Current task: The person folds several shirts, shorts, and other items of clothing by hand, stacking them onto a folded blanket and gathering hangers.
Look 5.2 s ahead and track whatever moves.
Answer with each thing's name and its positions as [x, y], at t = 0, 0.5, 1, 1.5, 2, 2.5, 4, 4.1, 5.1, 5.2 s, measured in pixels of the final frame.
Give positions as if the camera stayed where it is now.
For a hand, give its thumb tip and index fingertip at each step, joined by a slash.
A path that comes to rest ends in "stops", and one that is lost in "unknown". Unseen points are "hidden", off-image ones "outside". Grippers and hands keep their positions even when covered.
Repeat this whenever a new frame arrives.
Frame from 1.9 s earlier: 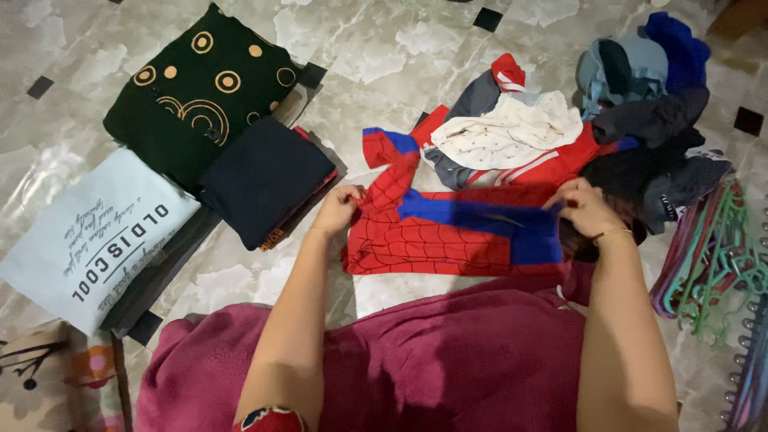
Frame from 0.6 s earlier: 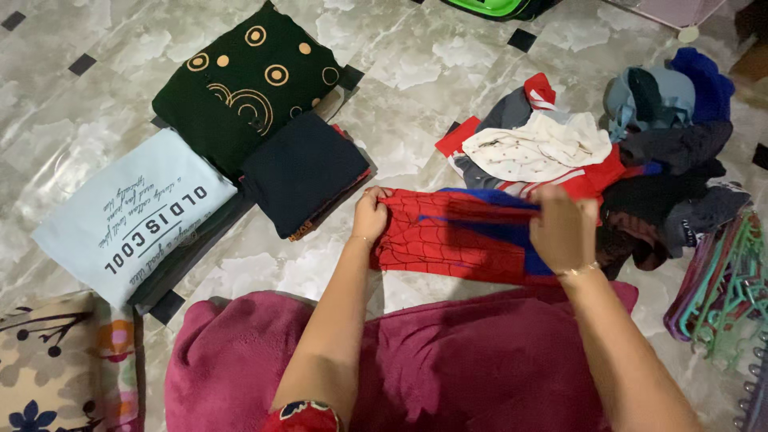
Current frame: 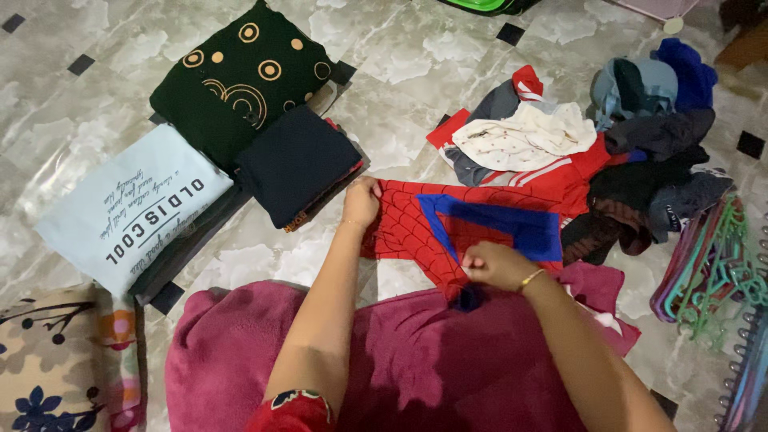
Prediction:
red and blue Spider-Man shirt: [456, 228] [456, 229] [459, 244] [458, 243] [461, 244] [461, 234] [425, 224] [424, 224] [435, 214] [437, 211]
left hand: [370, 194]/[378, 194] [422, 253]/[414, 242] [447, 279]/[438, 270] [443, 289]/[438, 264] [429, 286]/[420, 285] [409, 198]/[398, 201] [491, 289]/[476, 262] [481, 280]/[474, 259] [456, 259]/[453, 229] [450, 249]/[445, 226]
right hand: [467, 275]/[471, 269] [464, 280]/[460, 271] [455, 263]/[456, 257] [456, 274]/[455, 264] [441, 345]/[438, 288] [449, 261]/[459, 257] [453, 227]/[478, 197] [454, 225]/[478, 198] [464, 238]/[459, 224] [461, 240]/[461, 220]

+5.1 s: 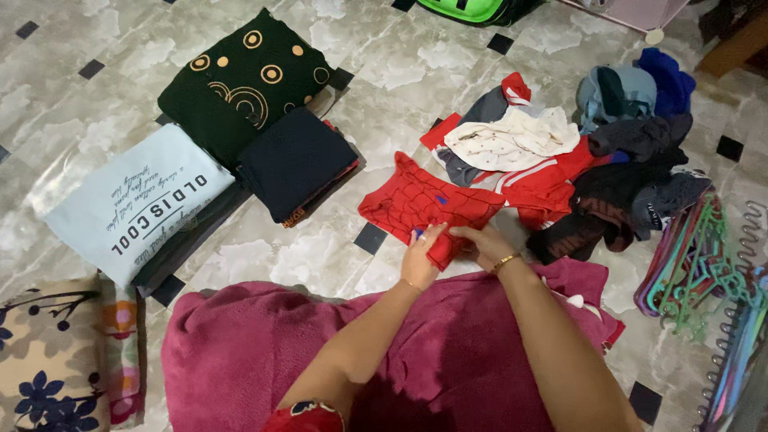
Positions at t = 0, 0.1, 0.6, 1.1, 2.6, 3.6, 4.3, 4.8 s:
red and blue Spider-Man shirt: [427, 206] [429, 204] [430, 215] [424, 227] [286, 147] [279, 156] stops
red pants with white stripes: [546, 184] [546, 184] [546, 184] [546, 184] [546, 184] [590, 156] [478, 213] [476, 169]
left hand: [448, 252]/[446, 223] [442, 242]/[438, 221] [416, 219]/[426, 228] [401, 216]/[410, 228] [272, 162]/[240, 162] [581, 251]/[608, 197] [441, 91]/[423, 39] unknown
right hand: [456, 232]/[452, 220] [453, 234]/[454, 216] [460, 221]/[479, 200] [444, 234]/[442, 201] [365, 177]/[375, 153] [614, 84]/[614, 75] [680, 115]/[656, 108] unknown

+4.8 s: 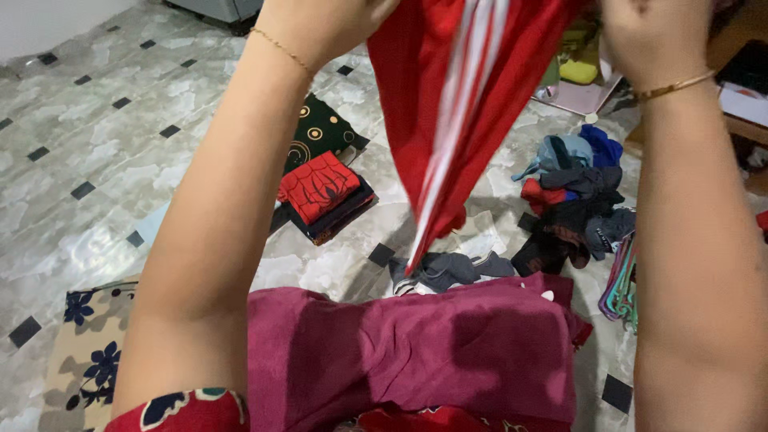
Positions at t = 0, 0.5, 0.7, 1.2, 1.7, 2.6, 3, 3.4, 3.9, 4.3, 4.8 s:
red pants with white stripes: [452, 147] [452, 137] [452, 137] [417, 183] [413, 225] [425, 239] [422, 237] [426, 204] [437, 91] [430, 189] [426, 191]

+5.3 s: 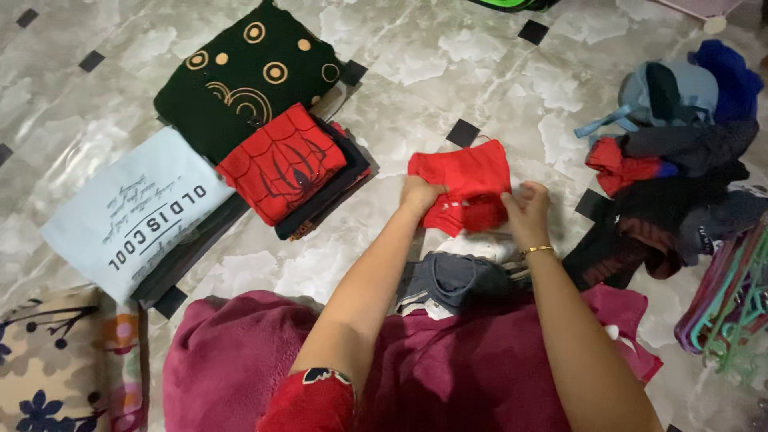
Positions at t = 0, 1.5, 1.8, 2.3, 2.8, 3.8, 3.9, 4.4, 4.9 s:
red pants with white stripes: [461, 186] [281, 147] [281, 148] [282, 166] stops
blue pants with red cuffs: [727, 78] [727, 78] [633, 158] [743, 106] [524, 173] [437, 251] [437, 244] [443, 225] [441, 238]
left hand: [444, 186]/[424, 177] [343, 169]/[299, 122] [345, 170]/[299, 126] [378, 160]/[340, 111] [463, 277]/[451, 233] [420, 249]/[419, 239] [412, 238]/[413, 232] [421, 245]/[417, 225] [432, 233]/[440, 229]
right hand: [503, 197]/[525, 184] [551, 183]/[568, 174] [578, 185]/[590, 168] outside outside [448, 242]/[444, 232] [450, 236]/[452, 228] [468, 212]/[464, 202] [470, 210]/[472, 206]

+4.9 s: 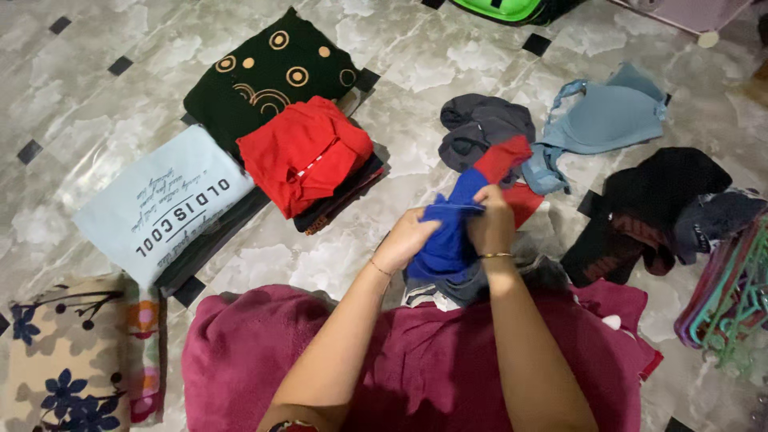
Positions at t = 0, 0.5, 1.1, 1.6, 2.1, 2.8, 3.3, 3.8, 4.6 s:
blue pants with red cuffs: [450, 228] [447, 230] [442, 227] [444, 228] [452, 230] [441, 235] [446, 235] [444, 208] [440, 223]
left hand: [441, 223]/[449, 219] [436, 218]/[437, 210] [419, 218]/[420, 199] [435, 222]/[420, 196] [448, 230]/[454, 214] [426, 215]/[434, 213] [418, 191]/[424, 192] [308, 170]/[304, 163] [414, 209]/[415, 193]
right hand: [478, 205]/[480, 202] [452, 214]/[465, 210] [455, 210]/[464, 198] [465, 218]/[464, 193] [469, 201]/[475, 194] [461, 206]/[458, 201] [468, 235]/[445, 209] [491, 199]/[483, 196] [475, 208]/[476, 184]

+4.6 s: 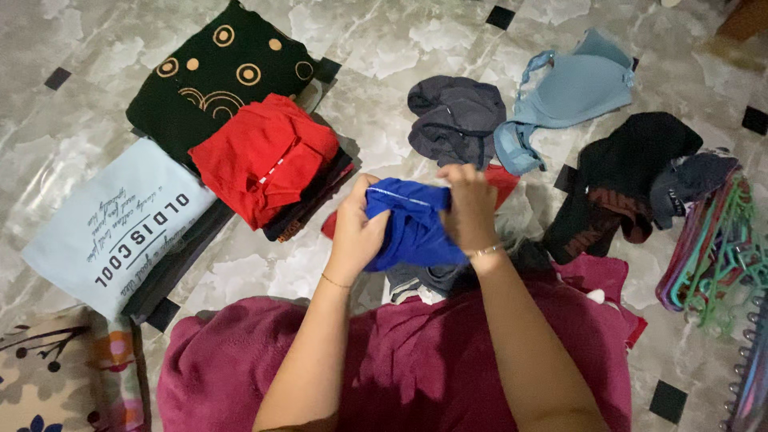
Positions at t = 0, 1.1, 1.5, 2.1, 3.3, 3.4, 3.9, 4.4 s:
blue pants with red cuffs: [410, 222] [418, 247] [410, 243] [410, 245] [409, 244] [411, 242] [406, 247] [411, 242]
left hand: [383, 210]/[383, 193] [421, 225]/[427, 209] [402, 201]/[408, 198] [399, 207]/[396, 195] [390, 198]/[386, 186] [404, 208]/[409, 200] [390, 198]/[386, 189] [397, 215]/[400, 195]
right hand: [447, 201]/[445, 176] [451, 185]/[454, 181] [436, 202]/[445, 192] [417, 212]/[432, 195] [424, 211]/[432, 193] [432, 203]/[438, 188] [415, 212]/[423, 196] [431, 198]/[438, 183]

